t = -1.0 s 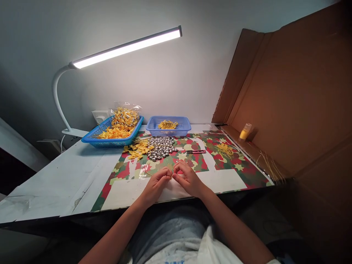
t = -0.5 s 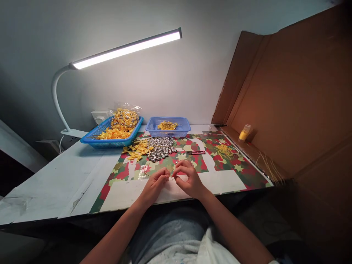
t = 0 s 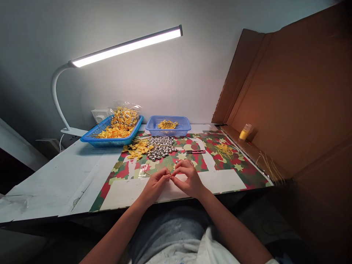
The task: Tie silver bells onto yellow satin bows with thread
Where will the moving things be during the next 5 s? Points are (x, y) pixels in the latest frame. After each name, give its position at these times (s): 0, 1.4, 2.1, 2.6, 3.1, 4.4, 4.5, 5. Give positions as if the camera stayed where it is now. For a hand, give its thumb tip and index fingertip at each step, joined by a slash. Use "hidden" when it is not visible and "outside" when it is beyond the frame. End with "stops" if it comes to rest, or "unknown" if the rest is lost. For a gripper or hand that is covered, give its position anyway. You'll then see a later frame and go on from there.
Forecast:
left hand: (170, 174)/(167, 182) (166, 170)/(161, 180) (163, 169)/(158, 180) (161, 168)/(158, 178) (161, 168)/(156, 178) (160, 166)/(155, 176) (159, 166)/(155, 175) (155, 166)/(149, 175)
right hand: (171, 177)/(172, 179) (173, 175)/(173, 182) (177, 172)/(175, 181) (174, 175)/(174, 183) (177, 174)/(175, 183) (174, 177)/(176, 181) (175, 177)/(176, 181) (178, 177)/(180, 182)

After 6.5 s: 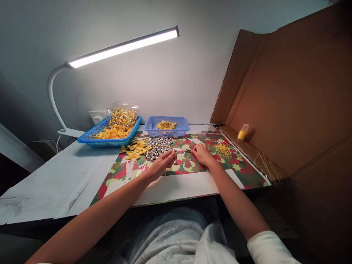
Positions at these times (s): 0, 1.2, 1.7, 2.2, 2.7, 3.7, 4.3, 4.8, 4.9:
yellow thread with needle: (166, 172) (164, 170) (164, 169) (175, 167) (187, 165) (188, 178) stops
red thread snips: (190, 151) hidden (186, 149) (197, 155) stops
yellow satin bow: hidden hidden hidden hidden hidden (159, 139) (171, 148) stops
left hand: (176, 153)/(173, 161) (174, 149)/(172, 157) (172, 147)/(171, 155) (203, 202)/(198, 214) (202, 226)/(198, 235) (159, 144)/(154, 144) (174, 153)/(168, 148) (172, 153)/(168, 150) (172, 153)/(168, 151)

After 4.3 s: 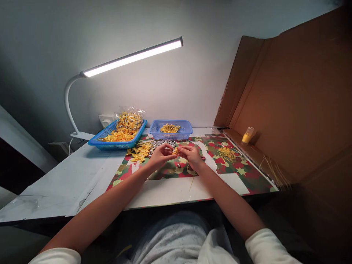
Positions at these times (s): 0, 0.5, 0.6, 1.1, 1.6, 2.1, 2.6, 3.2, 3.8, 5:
left hand: (178, 156)/(172, 151) (176, 156)/(172, 152) (176, 155)/(172, 154) (173, 152)/(170, 149) (175, 154)/(175, 146) (171, 152)/(170, 144) (170, 153)/(171, 146) (171, 154)/(172, 147) (171, 155)/(173, 148) (176, 160)/(176, 155)
right hand: (177, 147)/(177, 148) (179, 147)/(178, 148) (178, 148)/(178, 148) (185, 146)/(184, 151) (178, 148)/(176, 150) (179, 150)/(178, 155) (178, 156)/(176, 160) (178, 156)/(177, 162) (177, 156)/(174, 161) (175, 160)/(172, 162)

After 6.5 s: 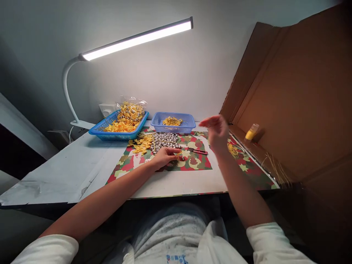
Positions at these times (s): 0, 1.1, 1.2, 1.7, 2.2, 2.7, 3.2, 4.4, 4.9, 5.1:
yellow thread with needle: (194, 141) (193, 160) (193, 159) (189, 163) (189, 164) (188, 162) (193, 150) (185, 140) (186, 161) (185, 162)
yellow satin bow: (177, 156) (178, 156) (179, 156) (178, 156) (176, 157) (175, 158) (176, 156) (178, 147) stops
silver bell: (183, 158) (185, 157) (185, 156) (185, 150) (186, 150) (185, 148) hidden hidden hidden hidden
left hand: (182, 157)/(182, 151) (186, 159)/(186, 158) (186, 157)/(186, 157) (185, 150)/(188, 148) (186, 152)/(188, 149) (185, 150)/(185, 151) (176, 159)/(173, 158) (179, 149)/(176, 147) stops
right hand: (207, 118)/(207, 121) (194, 146)/(194, 147) (191, 150)/(192, 153) (185, 153)/(185, 156) (184, 152)/(186, 156) (183, 153)/(181, 152) (206, 126)/(197, 126) (185, 117)/(187, 123) (179, 144)/(178, 148) (180, 146)/(182, 152)

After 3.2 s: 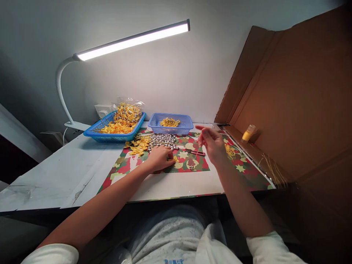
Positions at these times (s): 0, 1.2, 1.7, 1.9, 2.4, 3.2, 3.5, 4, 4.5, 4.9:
yellow thread with needle: (191, 153) (183, 142) (184, 163) (183, 164) (183, 165) (180, 163) (179, 163) (182, 164) (224, 125) (195, 140)
yellow satin bow: (174, 158) (176, 149) (176, 148) (176, 148) (176, 148) (176, 151) (175, 148) (174, 150) (175, 148) (180, 151)
left hand: (174, 161)/(171, 161) (177, 152)/(173, 149) (177, 149)/(174, 150) (176, 150)/(171, 150) (176, 151)/(169, 150) (176, 153)/(171, 154) (174, 150)/(169, 152) (174, 152)/(171, 156) (173, 150)/(175, 149) (177, 153)/(177, 153)
right hand: (203, 128)/(194, 128) (183, 119)/(185, 126) (177, 146)/(176, 151) (178, 148)/(180, 154) (178, 149)/(183, 155) (177, 150)/(180, 156) (175, 153)/(178, 151) (174, 148)/(174, 151) (254, 92)/(252, 102) (204, 122)/(206, 126)

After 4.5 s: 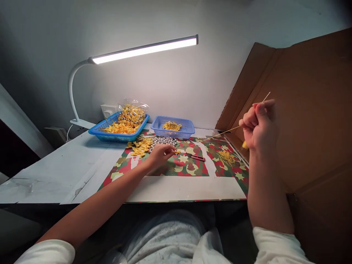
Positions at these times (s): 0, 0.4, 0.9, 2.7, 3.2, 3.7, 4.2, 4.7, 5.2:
yellow thread with needle: (225, 132) (196, 144) (183, 156) hidden hidden hidden (191, 149) (181, 146) (181, 147)
yellow satin bow: (175, 152) (180, 155) (179, 156) (176, 177) (180, 177) (185, 177) (181, 175) stops
silver bell: hidden hidden (178, 156) hidden hidden hidden (181, 179) stops
left hand: (174, 154)/(176, 152) (178, 156)/(178, 157) (177, 155)/(177, 156) (176, 178)/(172, 179) (181, 181)/(178, 182) (180, 183)/(184, 177) (165, 145)/(163, 149) (177, 144)/(177, 148) (176, 146)/(174, 152)
right hand: (255, 104)/(253, 112) (207, 128)/(208, 132) (180, 156)/(177, 157) unknown

